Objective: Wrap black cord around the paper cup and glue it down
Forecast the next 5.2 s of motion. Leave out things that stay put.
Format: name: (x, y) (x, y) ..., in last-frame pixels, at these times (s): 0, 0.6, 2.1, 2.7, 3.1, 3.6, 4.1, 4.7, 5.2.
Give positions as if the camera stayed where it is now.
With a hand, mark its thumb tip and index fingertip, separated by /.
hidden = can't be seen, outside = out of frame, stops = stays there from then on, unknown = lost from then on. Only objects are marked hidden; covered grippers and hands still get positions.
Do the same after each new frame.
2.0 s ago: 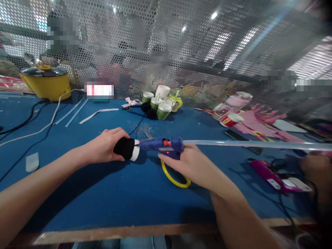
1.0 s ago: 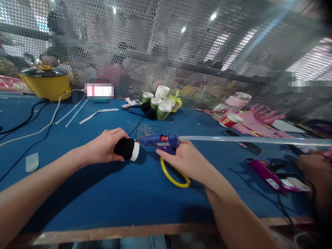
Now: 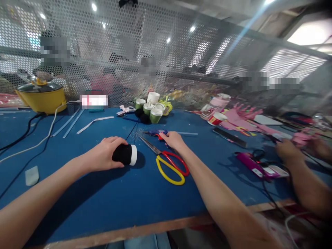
paper cup wrapped in black cord: (125, 154) (129, 157) (132, 163) (130, 160) (129, 160) (131, 161) (131, 160) (133, 168) (131, 161)
black cord strand: (132, 131) (134, 135) (141, 140) (140, 140) (139, 139) (141, 138) (141, 138) (133, 137) (134, 131)
left hand: (122, 164)/(127, 147) (124, 167)/(133, 139) (131, 175)/(134, 153) (127, 171)/(133, 151) (131, 166)/(130, 152) (131, 173)/(134, 152) (131, 172)/(134, 152) (132, 180)/(141, 156) (131, 173)/(134, 150)
right hand: (159, 133)/(163, 140) (131, 138)/(130, 143) (133, 142)/(139, 145) (131, 144)/(138, 147) (132, 144)/(137, 148) (135, 143)/(141, 147) (134, 143)/(141, 147) (125, 139)/(131, 143) (158, 135)/(161, 138)

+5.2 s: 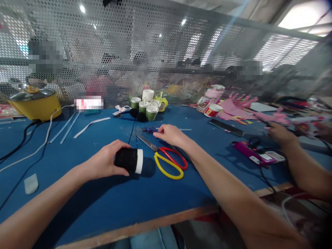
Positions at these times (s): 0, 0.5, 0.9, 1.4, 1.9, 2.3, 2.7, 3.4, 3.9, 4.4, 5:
paper cup wrapped in black cord: (129, 160) (127, 156) (124, 152) stops
blue hot glue gun: (154, 131) (156, 128) (155, 128) (156, 134) (156, 142) (156, 143) (156, 146) (156, 141) (156, 139) (157, 140) (158, 146)
left hand: (129, 172)/(131, 149) (123, 166)/(128, 148) (123, 163)/(125, 144) (119, 162)/(121, 144) (119, 162)/(121, 144) (119, 163)/(122, 145) (119, 161)/(122, 145) (119, 159)/(123, 147) (118, 158)/(124, 147) (119, 159)/(124, 147) (121, 162)/(122, 145)
right hand: (155, 132)/(158, 134) (163, 135)/(162, 129) (152, 142)/(153, 142) (151, 145)/(158, 150) (153, 150)/(159, 156) (155, 150)/(158, 160) (154, 153)/(157, 161) (153, 148)/(159, 155) (153, 147)/(164, 154) (154, 148)/(164, 154) (155, 153)/(163, 161)

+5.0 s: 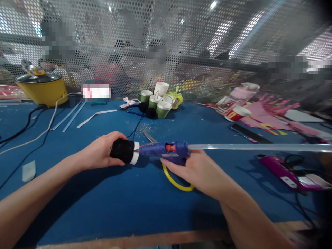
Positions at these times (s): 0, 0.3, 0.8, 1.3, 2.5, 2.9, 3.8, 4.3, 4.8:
paper cup wrapped in black cord: (126, 151) (126, 150) (127, 151) (127, 150) (131, 151) (131, 155) (133, 151) stops
blue hot glue gun: (168, 151) (170, 146) (167, 142) (166, 134) (169, 133) stops
black cord strand: (137, 126) (137, 126) (137, 126) (137, 126) (133, 128) (144, 132) (141, 129) stops
left hand: (123, 161)/(126, 142) (122, 159)/(127, 142) (122, 158)/(128, 143) (123, 155)/(129, 142) (126, 158)/(133, 143) (131, 168)/(134, 144) (131, 161)/(135, 141) (131, 159)/(135, 141) (131, 158)/(135, 139)
right hand: (163, 158)/(171, 169) (164, 154)/(177, 165) (162, 150)/(173, 158) (160, 146)/(170, 153) (128, 126)/(129, 132) (142, 120)/(143, 128) (134, 130)/(138, 137) (133, 132)/(137, 138) (134, 130)/(141, 137)

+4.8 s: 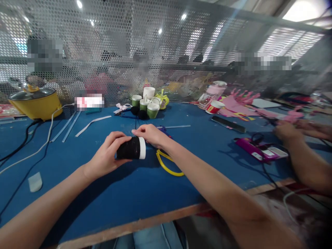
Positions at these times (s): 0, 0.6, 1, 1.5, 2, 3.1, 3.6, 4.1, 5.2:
paper cup wrapped in black cord: (131, 148) (126, 147) (131, 155) (134, 158) (129, 151) (122, 147) (122, 147) stops
blue hot glue gun: (161, 129) (161, 129) (161, 129) (159, 131) (158, 132) (156, 143) (156, 145) (155, 145) (156, 141)
left hand: (131, 155)/(132, 138) (130, 156)/(129, 134) (132, 165)/(135, 139) (134, 169)/(135, 149) (126, 160)/(129, 144) (120, 155)/(122, 140) (120, 155)/(122, 140) (120, 156)/(123, 140) (118, 157)/(125, 143)
right hand: (131, 131)/(137, 137) (135, 144)/(140, 149) (135, 122)/(131, 133) (126, 121)/(130, 126) (164, 138)/(165, 137) (155, 149)/(152, 152) (154, 150)/(153, 152) (154, 150)/(157, 153) (154, 147)/(155, 151)

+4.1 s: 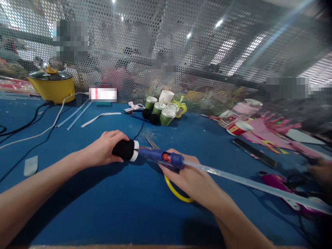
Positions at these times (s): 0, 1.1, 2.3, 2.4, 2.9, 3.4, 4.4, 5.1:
paper cup wrapped in black cord: (126, 150) (127, 152) (127, 152) (126, 151) (126, 150) (126, 150) (133, 152) (135, 162)
blue hot glue gun: (165, 158) (166, 153) (167, 152) (167, 154) (164, 159) (166, 157) (179, 142) (179, 142)
black cord strand: (141, 130) (141, 130) (141, 130) (141, 130) (141, 130) (141, 130) (141, 130) (153, 138)
left hand: (121, 158)/(128, 142) (120, 159)/(130, 146) (119, 158)/(129, 145) (119, 158)/(129, 145) (120, 158)/(129, 144) (121, 158)/(129, 144) (128, 160)/(136, 147) (134, 176)/(138, 150)
right hand: (162, 163)/(165, 167) (163, 159)/(162, 163) (162, 160)/(175, 173) (162, 162)/(176, 175) (162, 164)/(162, 168) (161, 162)/(164, 167) (148, 127)/(138, 145) (153, 130)/(155, 132)

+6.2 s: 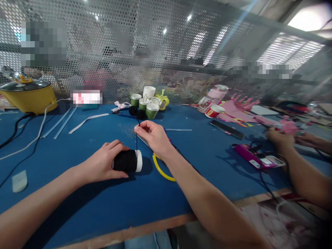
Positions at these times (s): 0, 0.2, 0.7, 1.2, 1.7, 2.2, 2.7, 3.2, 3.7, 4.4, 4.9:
paper cup wrapped in black cord: (128, 160) (129, 160) (129, 157) (129, 156) (124, 146) (123, 147) (128, 159) (125, 153) (123, 154) (120, 148) (119, 148)
blue hot glue gun: (160, 131) (160, 131) (160, 131) (160, 131) (160, 131) (160, 131) (160, 131) (160, 131) (157, 126) (154, 141) (152, 146)
black cord strand: (137, 134) (136, 134) (135, 134) (134, 132) (130, 126) (130, 126) (128, 131) (124, 127) stops
left hand: (128, 174)/(129, 153) (128, 173)/(131, 152) (128, 167)/(130, 148) (127, 163)/(131, 148) (122, 153)/(124, 138) (125, 157)/(125, 138) (127, 168)/(134, 142) (123, 162)/(128, 144) (118, 160)/(126, 145) (116, 156)/(122, 140) (116, 156)/(120, 140)
right hand: (134, 127)/(136, 130) (133, 129)/(135, 132) (130, 134)/(135, 137) (127, 139)/(134, 140) (131, 132)/(137, 141) (133, 129)/(135, 135) (122, 118)/(122, 131) (156, 119)/(160, 126) (163, 135)/(163, 131) (151, 151)/(153, 156) (153, 154)/(155, 157)

